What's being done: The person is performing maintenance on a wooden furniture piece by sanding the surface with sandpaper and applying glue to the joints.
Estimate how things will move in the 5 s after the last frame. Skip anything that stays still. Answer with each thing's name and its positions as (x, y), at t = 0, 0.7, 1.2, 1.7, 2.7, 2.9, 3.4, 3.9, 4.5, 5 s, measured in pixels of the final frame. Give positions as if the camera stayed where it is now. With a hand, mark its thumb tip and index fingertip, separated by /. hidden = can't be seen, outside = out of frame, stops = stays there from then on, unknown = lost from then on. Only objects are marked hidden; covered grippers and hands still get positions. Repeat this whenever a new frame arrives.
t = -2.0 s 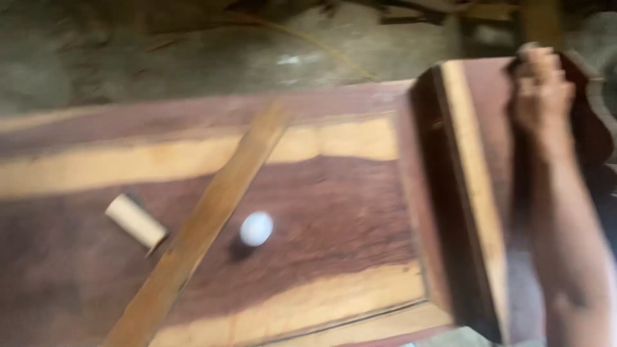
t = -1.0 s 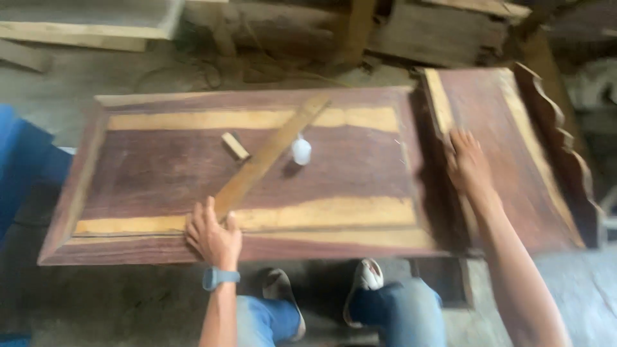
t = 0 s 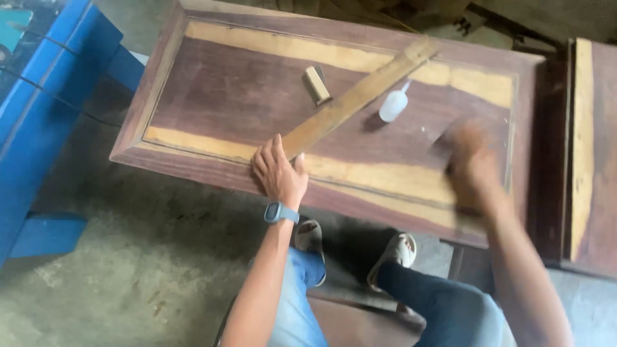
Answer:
brown sandpaper piece: (457, 137) (390, 200) (453, 216) outside outside outside outside outside outside outside
left hand: (300, 159)/(277, 137) (295, 160)/(278, 137) (293, 157)/(280, 140) (395, 195)/(394, 175) (393, 194)/(394, 175) (391, 194)/(391, 175) (393, 196)/(393, 175) (394, 195)/(393, 177) stops
right hand: (443, 161)/(442, 136) (425, 196)/(419, 177) (463, 252)/(440, 211) outside outside outside outside outside outside outside

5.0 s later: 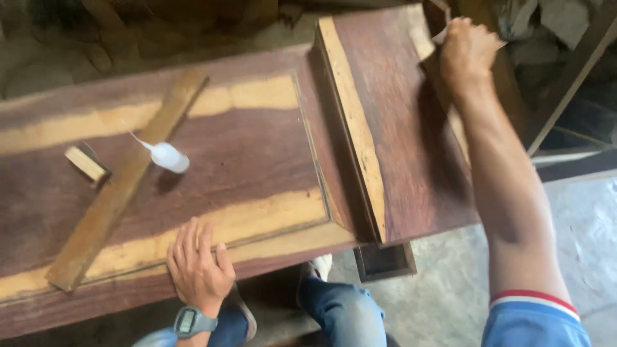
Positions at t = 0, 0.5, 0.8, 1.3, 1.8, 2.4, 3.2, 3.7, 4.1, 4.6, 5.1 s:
brown sandpaper piece: (455, 36) (448, 37) (393, 39) (392, 22) (395, 21) (390, 30) (355, 130) (394, 223) (441, 224) (387, 159) (361, 95)
left hand: (219, 243)/(209, 223) (220, 242)/(209, 222) (220, 241)/(210, 221) (219, 242)/(208, 221) (219, 242)/(209, 224) (220, 240)/(210, 220) (220, 236)/(209, 218) (224, 228)/(212, 205) (217, 216)/(217, 204) (178, 193)/(180, 181) (215, 185)/(215, 173)
right hand: (460, 44)/(456, 44) (446, 47)/(450, 20) (395, 41)/(394, 45) (399, 32)/(398, 29) (400, 34)/(396, 25) (376, 31)/(391, 12) (345, 148)/(346, 119) (389, 235)/(387, 204) (436, 231)/(433, 208) (379, 156)/(382, 154) (346, 99)/(348, 86)

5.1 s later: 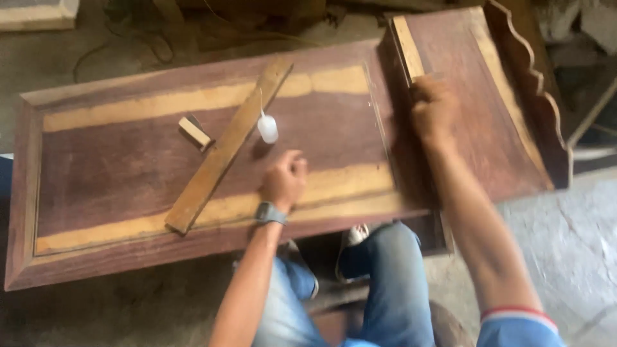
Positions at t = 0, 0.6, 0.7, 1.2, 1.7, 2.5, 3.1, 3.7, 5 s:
brown sandpaper piece: (424, 87) (311, 63) (317, 77) (320, 89) (316, 76) (321, 72) stops
left hand: (300, 161)/(298, 152) (319, 71)/(320, 58) (324, 85)/(332, 66) (334, 96)/(342, 82) (324, 89)/(336, 71) (330, 80)/(339, 66) (334, 76)/(337, 67) (331, 78)/(331, 68) (331, 84)/(341, 63)
right hand: (409, 90)/(413, 79) (348, 139)/(361, 120) (344, 141)/(349, 126) (352, 137)/(353, 124) (352, 136)/(353, 122) (349, 135)/(349, 121) (351, 134)/(352, 119) stops

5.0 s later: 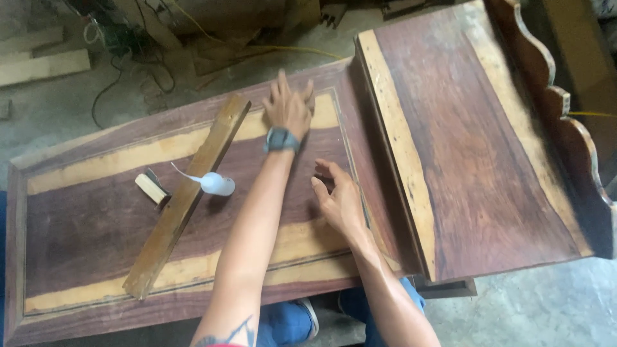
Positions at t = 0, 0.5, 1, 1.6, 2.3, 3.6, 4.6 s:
brown sandpaper piece: (289, 98) (291, 105) (306, 150) (328, 123) (313, 112) (317, 103) (302, 194)
left hand: (302, 114)/(312, 89) (301, 113)/(300, 102) (320, 161)/(325, 137) (310, 192)/(316, 176) (290, 185)/(299, 181) (287, 181)/(297, 177) (116, 193)/(140, 183)
right hand: (314, 182)/(316, 163) (316, 181)/(317, 161) (327, 168)/(333, 155) (334, 143)/(317, 117) (309, 114)/(309, 112) (313, 120)/(308, 104) (249, 213)/(265, 171)

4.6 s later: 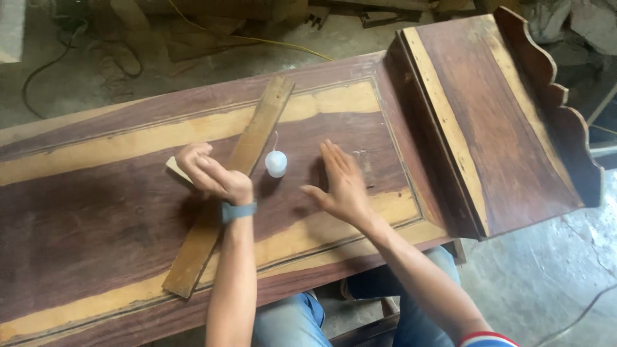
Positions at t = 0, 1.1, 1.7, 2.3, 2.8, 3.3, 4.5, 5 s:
brown sandpaper piece: (361, 170) (332, 158) (316, 141) (317, 141) (317, 140) (317, 140) (333, 115) (327, 100)
white plastic glue bottle: (276, 163) (390, 124) (389, 122) (388, 122) (388, 123) (387, 122) (407, 141) (417, 140)
left hand: (197, 164)/(214, 155) (333, 182)/(330, 154) (323, 158)/(310, 142) (322, 157)/(312, 141) (322, 157)/(312, 141) (322, 156)/(312, 141) (340, 124)/(341, 110) (335, 110)/(345, 90)
right hand: (303, 193)/(319, 150) (380, 122)/(392, 118) (377, 117)/(386, 118) (376, 118)/(384, 118) (375, 118)/(385, 118) (375, 118)/(384, 118) (405, 138)/(402, 135) (418, 134)/(408, 135)

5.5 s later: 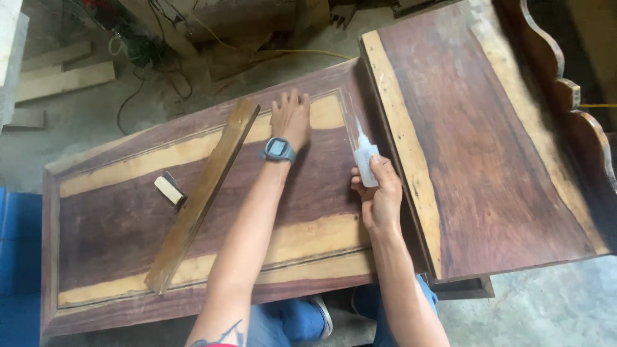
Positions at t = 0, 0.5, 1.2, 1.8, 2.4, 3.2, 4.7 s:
brown sandpaper piece: (292, 106) (293, 114) (290, 110) (289, 118) (289, 103) (292, 106) (280, 131)
white plastic glue bottle: (367, 164) (370, 165) (368, 165) (366, 165) (367, 165) (438, 182) (464, 73)
left hand: (298, 123)/(304, 98) (306, 128)/(310, 107) (302, 121)/(309, 108) (302, 133)/(308, 111) (299, 112)/(303, 98) (302, 109)/(303, 107) (285, 156)/(284, 122)
right hand: (374, 157)/(368, 160) (379, 160)/(372, 160) (375, 162)/(370, 162) (372, 164)/(370, 159) (372, 165)/(372, 155) (438, 185)/(450, 166) (459, 69)/(465, 72)

